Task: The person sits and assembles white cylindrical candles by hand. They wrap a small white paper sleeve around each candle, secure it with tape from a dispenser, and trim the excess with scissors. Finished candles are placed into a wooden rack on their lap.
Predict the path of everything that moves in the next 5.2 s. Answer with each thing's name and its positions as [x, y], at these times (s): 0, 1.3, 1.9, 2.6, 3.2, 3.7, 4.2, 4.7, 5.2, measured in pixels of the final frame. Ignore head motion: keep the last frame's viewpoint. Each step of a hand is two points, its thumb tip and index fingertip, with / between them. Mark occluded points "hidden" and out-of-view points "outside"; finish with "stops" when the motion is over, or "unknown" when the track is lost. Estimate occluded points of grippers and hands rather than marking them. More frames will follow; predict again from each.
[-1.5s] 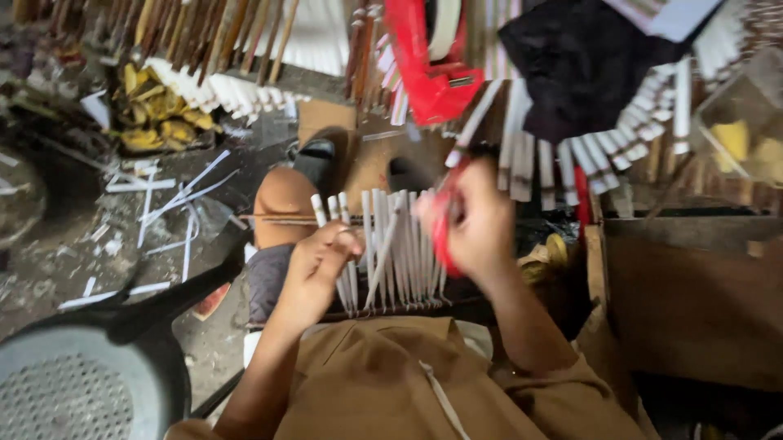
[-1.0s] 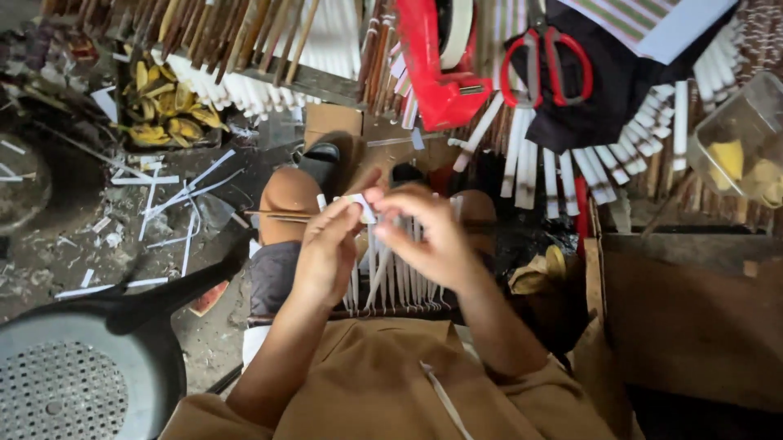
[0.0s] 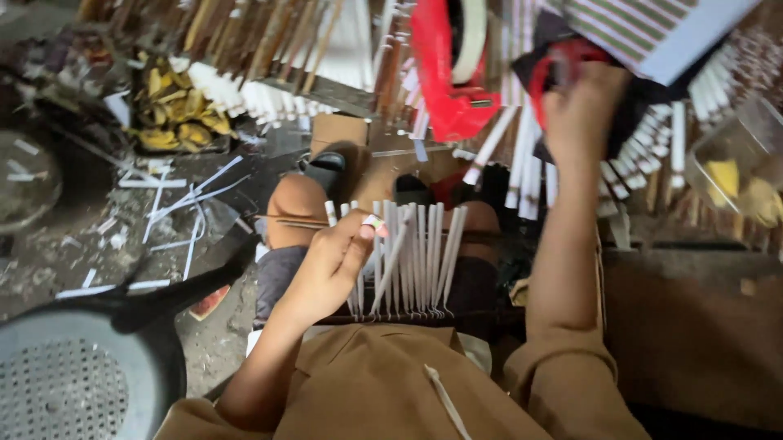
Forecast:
red-handled scissors: [563, 64] [481, 219] [559, 79] stops
small white paper sleeve: [373, 222] [365, 229] [397, 238] hidden hidden hidden hidden hidden hidden
white candle: [390, 263] [390, 263] [390, 263] [390, 263] [390, 263] [408, 265] [394, 285] [382, 269] [393, 245]
left hand: [364, 233]/[381, 240] [367, 226]/[382, 247] [401, 241]/[386, 226] [349, 228]/[366, 236] [382, 338]/[381, 341] [368, 285]/[377, 269] [329, 217]/[333, 188] [316, 217]/[353, 206] [379, 252]/[376, 216]
right hand: [561, 93]/[569, 70] [456, 201]/[485, 197] [388, 253]/[395, 256] [465, 78]/[474, 105] [496, 93]/[504, 69] [483, 123]/[533, 78] [370, 257]/[371, 271] [351, 251]/[368, 248] [414, 219]/[421, 223]

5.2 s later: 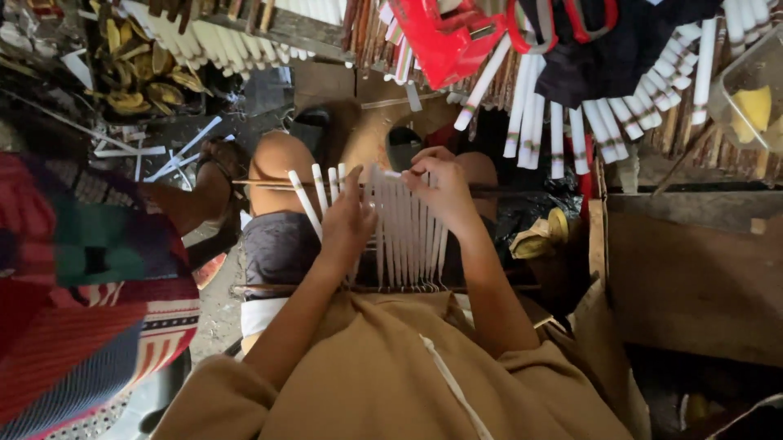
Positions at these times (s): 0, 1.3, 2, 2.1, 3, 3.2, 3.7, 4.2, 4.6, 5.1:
white candle: [366, 208] [376, 188] hidden hidden hidden hidden hidden hidden hidden hidden
white candle: hidden hidden hidden hidden [389, 202] [381, 207] [367, 231] [358, 221] stops
left hand: [368, 212]/[362, 173] [357, 207]/[369, 189] [289, 180]/[306, 158] [282, 181]/[313, 167] [388, 204]/[387, 178] [391, 195]/[387, 187] [374, 209]/[378, 196] [358, 207]/[346, 192] [349, 207]/[346, 200] [355, 209]/[354, 200]
right hand: [403, 174]/[411, 178] [346, 207]/[362, 179] [319, 213]/[319, 145] [321, 214]/[322, 156] [395, 174]/[395, 169] [384, 179]/[390, 175] [365, 201]/[373, 177] [459, 69]/[453, 66] [472, 12]/[503, 48] [449, 1]/outside

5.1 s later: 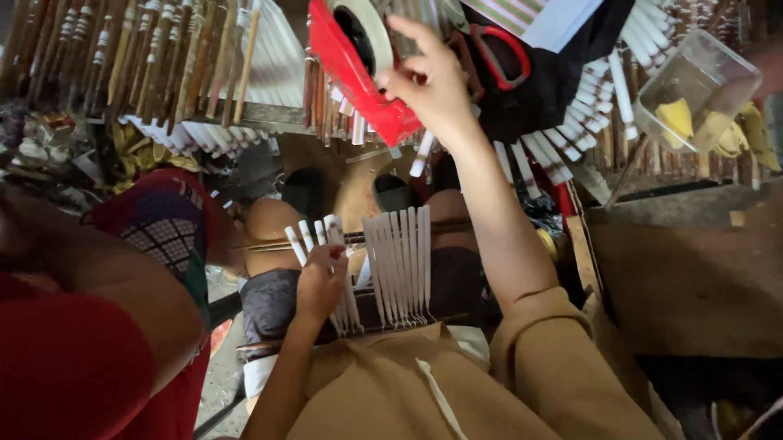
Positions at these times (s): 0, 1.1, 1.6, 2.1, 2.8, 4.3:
white candle: hidden [333, 257] [376, 239] [375, 245] [355, 272] hidden
left hand: [342, 256]/[341, 248] [290, 226]/[319, 208] [377, 250]/[369, 214] [380, 239]/[378, 225] [365, 255]/[359, 242] [390, 256]/[379, 228]
right hand: [384, 76]/[392, 44] [321, 251]/[336, 249] [406, 212]/[406, 213] [377, 222]/[379, 218] [358, 242]/[365, 239] [411, 214]/[408, 209]

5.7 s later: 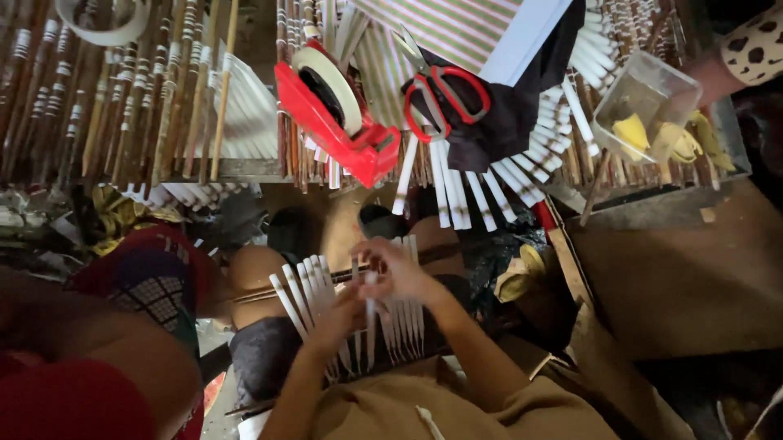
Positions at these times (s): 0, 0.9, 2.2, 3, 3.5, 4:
white candle: [371, 315] [355, 303] hidden hidden hidden hidden
white candle: hidden hidden [316, 293] [368, 278] [369, 296] [361, 300]
left hand: [365, 283]/[370, 276] [343, 278]/[338, 286] [284, 271]/[299, 248] [373, 287]/[368, 253] [379, 276]/[366, 264] [365, 287]/[366, 275]
right hand: [356, 290]/[353, 255] [383, 155]/[405, 166] [308, 293]/[325, 298] [396, 246]/[404, 246] [368, 262]/[371, 256] [361, 279]/[368, 267]

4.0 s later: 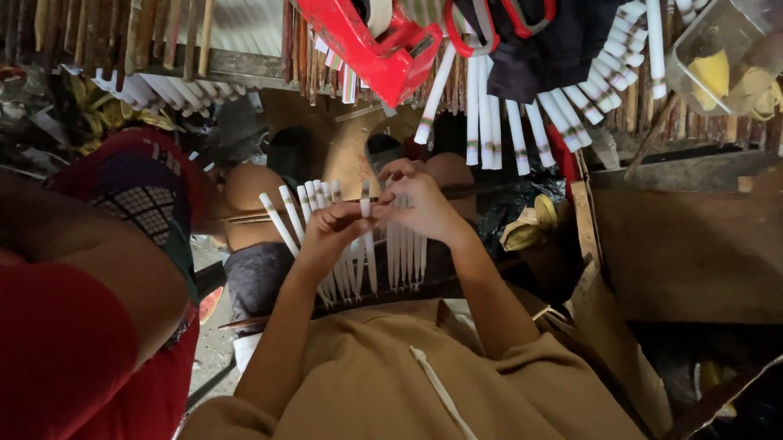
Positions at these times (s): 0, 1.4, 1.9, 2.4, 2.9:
white candle: [368, 235] [367, 203] stops
white candle: hidden [383, 206] [390, 207] [374, 239] [380, 250]
left hand: [376, 222]/[378, 209] [394, 228]/[387, 183] [399, 204]/[397, 192] [391, 223]/[384, 210] [365, 206]/[363, 207]
right hand: [370, 213]/[380, 201] [426, 179]/[427, 174] [391, 189]/[392, 183] [378, 211]/[381, 197] [372, 170]/[383, 133]

